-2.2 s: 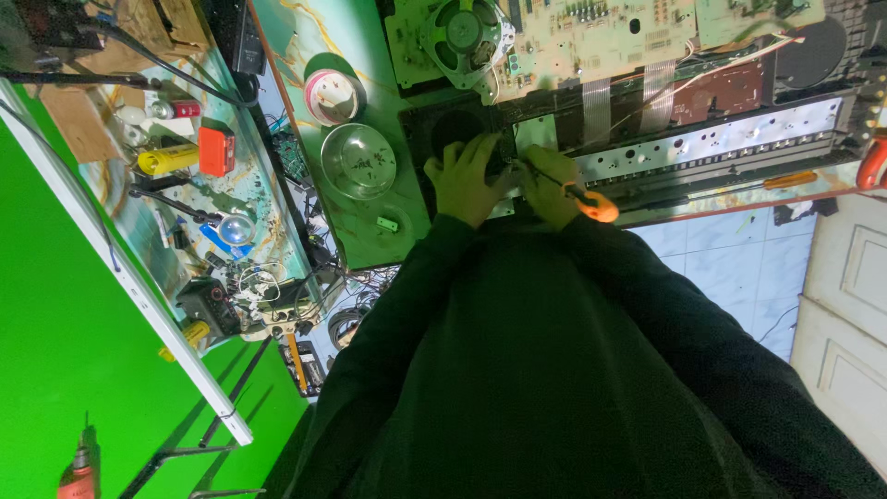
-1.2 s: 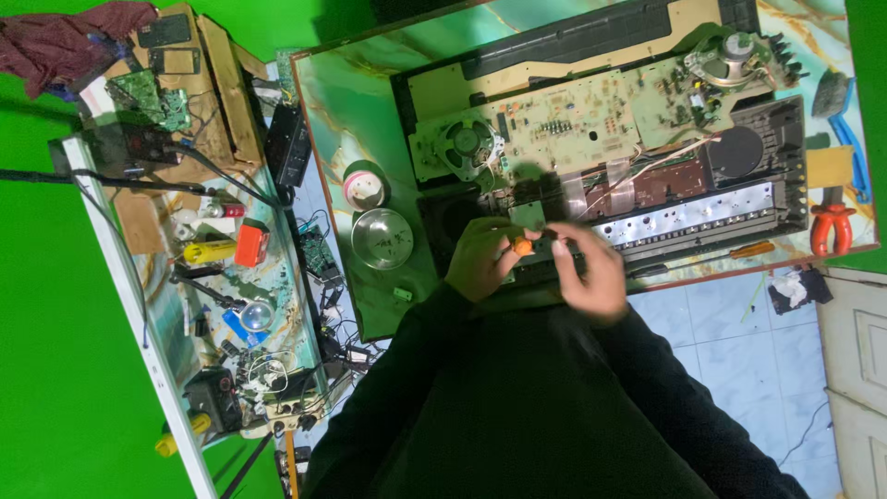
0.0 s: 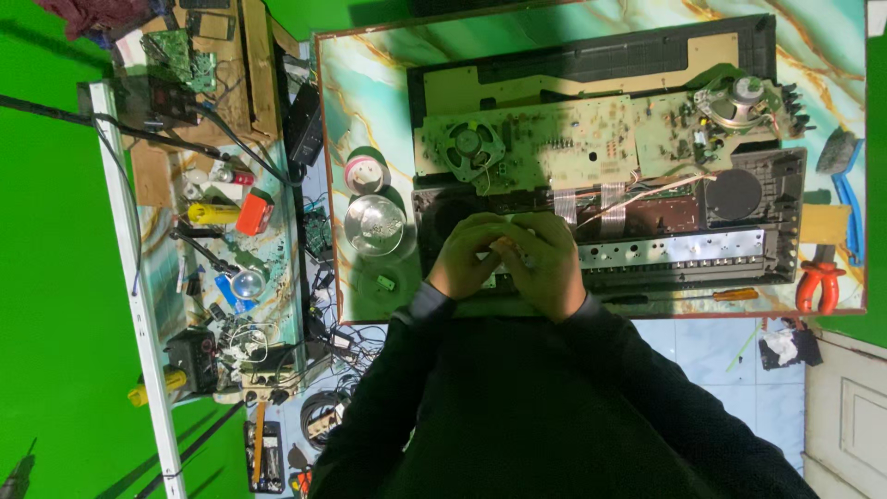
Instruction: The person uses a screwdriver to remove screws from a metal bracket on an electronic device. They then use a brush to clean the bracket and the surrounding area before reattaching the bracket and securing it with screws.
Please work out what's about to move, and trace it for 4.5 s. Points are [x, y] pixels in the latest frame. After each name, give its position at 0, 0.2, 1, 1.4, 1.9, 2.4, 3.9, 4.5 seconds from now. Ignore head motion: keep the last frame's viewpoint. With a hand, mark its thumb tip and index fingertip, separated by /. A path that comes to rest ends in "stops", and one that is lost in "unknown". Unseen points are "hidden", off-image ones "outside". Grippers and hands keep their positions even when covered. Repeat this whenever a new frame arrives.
right hand: [501, 245]/[504, 226] [500, 238]/[503, 219] [513, 256]/[513, 234] [510, 263]/[497, 242] [505, 260]/[499, 244] [503, 247]/[501, 232] [509, 236]/[497, 225] [498, 248]/[491, 228]

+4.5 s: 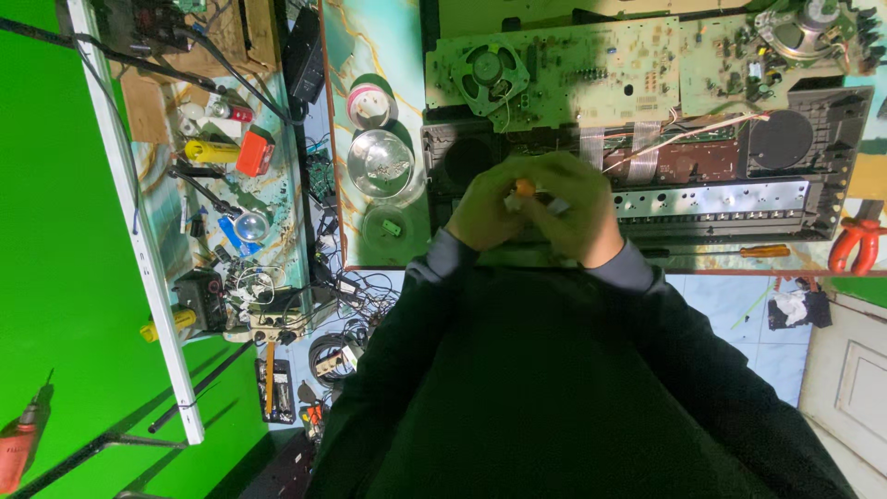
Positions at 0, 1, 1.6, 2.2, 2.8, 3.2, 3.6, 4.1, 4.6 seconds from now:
orange and black handled screwdriver: [524, 189] [529, 192] [517, 181] [526, 182] [529, 172] [533, 164] [546, 165] [543, 163] [569, 159]
left hand: [527, 206]/[540, 171] [529, 198]/[536, 182] [522, 190]/[525, 172] [522, 189]/[531, 168] [524, 187]/[533, 163] [528, 173]/[534, 152] [538, 183]/[547, 148] [531, 173]/[541, 145] [546, 192]/[547, 156]
right hand: [521, 200]/[516, 178] [537, 202]/[532, 182] [524, 195]/[523, 171] [520, 194]/[518, 167] [526, 183]/[525, 154] [539, 169]/[530, 143] [536, 171]/[533, 127] [549, 189]/[559, 132] [530, 195]/[525, 183]

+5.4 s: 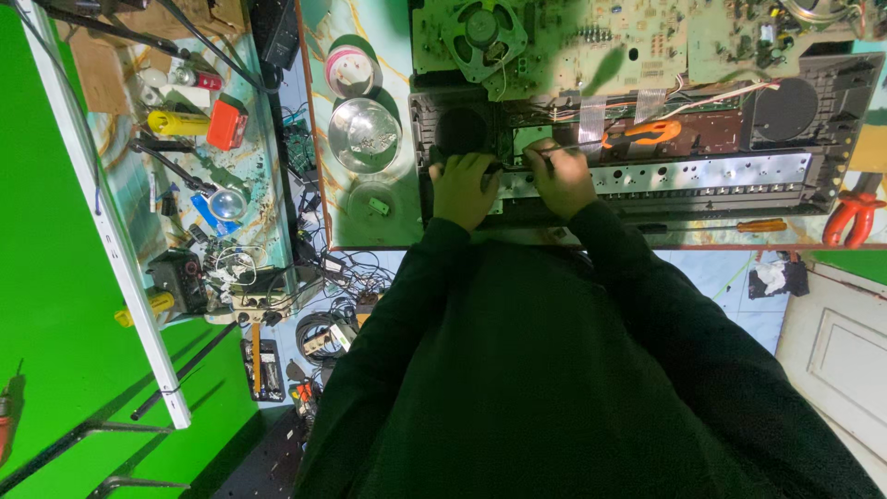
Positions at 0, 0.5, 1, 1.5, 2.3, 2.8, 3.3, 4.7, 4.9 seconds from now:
orange and black handled screwdriver: [610, 140] [618, 139] [616, 164] [615, 173] [599, 86] [550, 139] [515, 184] [374, 252] [281, 254]
left hand: [498, 178]/[492, 162] [499, 174]/[499, 156] [504, 167]/[504, 155] [504, 159]/[504, 157] [519, 166]/[515, 162] [514, 169]/[523, 173] [452, 135]/[546, 120] [360, 228]/[411, 256] [273, 259]/[336, 274]
right hand: [528, 155]/[529, 154] [529, 150]/[527, 152] [534, 152]/[533, 148] [535, 155]/[533, 151] [546, 156]/[533, 151] [531, 179]/[534, 168] [535, 198]/[533, 178] [454, 243]/[453, 227] [437, 248]/[438, 242]

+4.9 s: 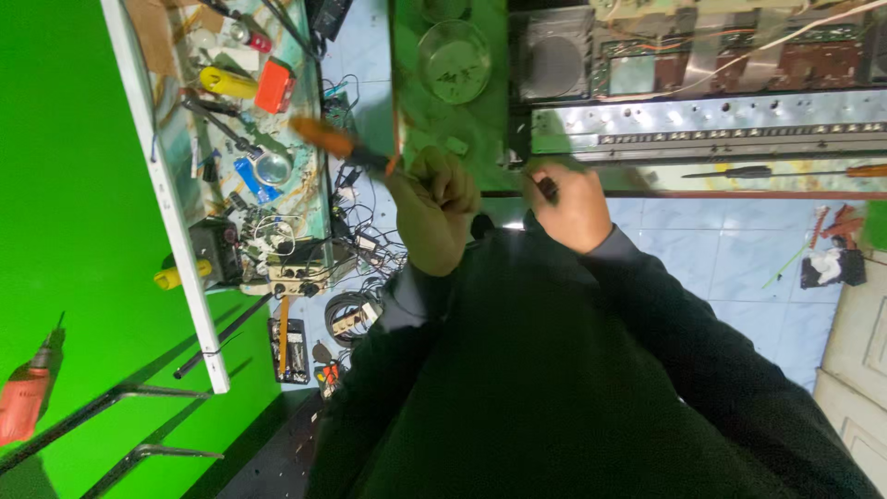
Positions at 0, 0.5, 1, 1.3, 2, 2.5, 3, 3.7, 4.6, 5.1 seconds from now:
orange and black handled screwdriver: [384, 162] [396, 189] [446, 142] [485, 120] [547, 79] [558, 120] [616, 206] [592, 205] [717, 204] [764, 145]
left hand: [377, 165]/[435, 191] [429, 205]/[442, 216] [490, 179]/[498, 182] [522, 160]/[528, 165] [518, 100]/[571, 114] [561, 156]/[562, 162] [607, 226]/[613, 227] [597, 222]/[590, 209] [648, 225]/[646, 217] [615, 133]/[630, 111]
right hand: [528, 182]/[529, 176] [464, 219]/[470, 210] [510, 186]/[509, 170] [549, 174]/[546, 153] [580, 176]/[584, 147] [602, 181]/[606, 174] [633, 236]/[638, 231] [628, 222]/[629, 213] [675, 211]/[670, 228] [643, 142]/[640, 136]

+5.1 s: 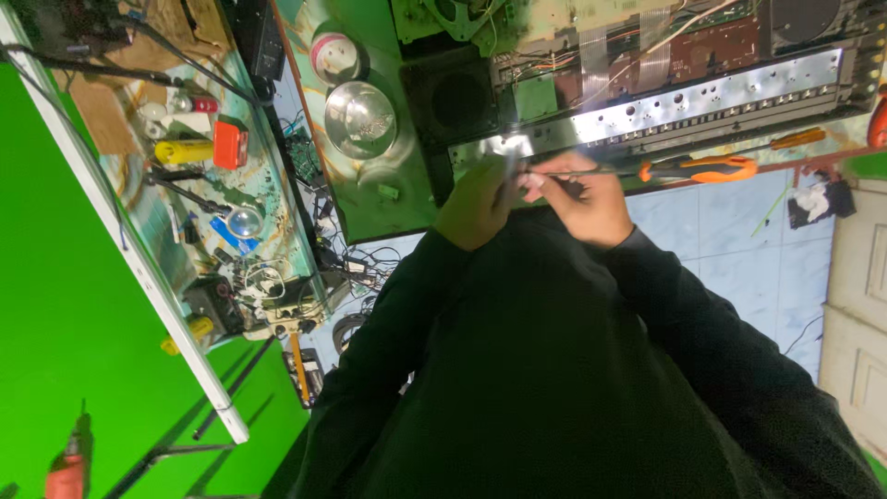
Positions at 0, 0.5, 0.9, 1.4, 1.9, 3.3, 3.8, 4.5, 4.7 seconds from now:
orange and black handled screwdriver: [646, 172] [626, 125] [583, 117] [597, 117] [577, 120] [518, 120] [509, 99] [496, 71] [502, 66]
left hand: [512, 181]/[520, 160] [486, 117]/[473, 96] [486, 115]/[472, 93] [489, 114]/[471, 93] [488, 114]/[470, 96] [520, 115]/[512, 80] [510, 103]/[512, 78] [500, 91]/[517, 72] [502, 91]/[507, 68]
right hand: [540, 183]/[537, 177] [517, 105]/[515, 101] [502, 99]/[509, 95] [504, 103]/[506, 96] [498, 105]/[501, 98] [489, 121]/[487, 102] [517, 122]/[524, 75] [499, 69]/[493, 50] [503, 67]/[497, 48]

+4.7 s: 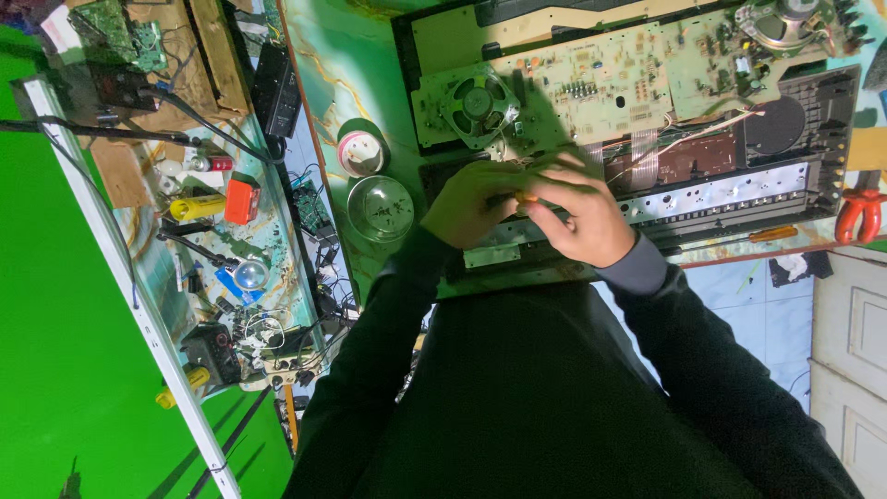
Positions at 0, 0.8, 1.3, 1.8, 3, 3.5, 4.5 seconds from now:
left hand: [521, 210]/[526, 192] [530, 207]/[528, 191] [520, 213]/[532, 180] [521, 208]/[526, 189] [519, 203]/[520, 170] [520, 200]/[528, 180] [514, 206]/[514, 179]

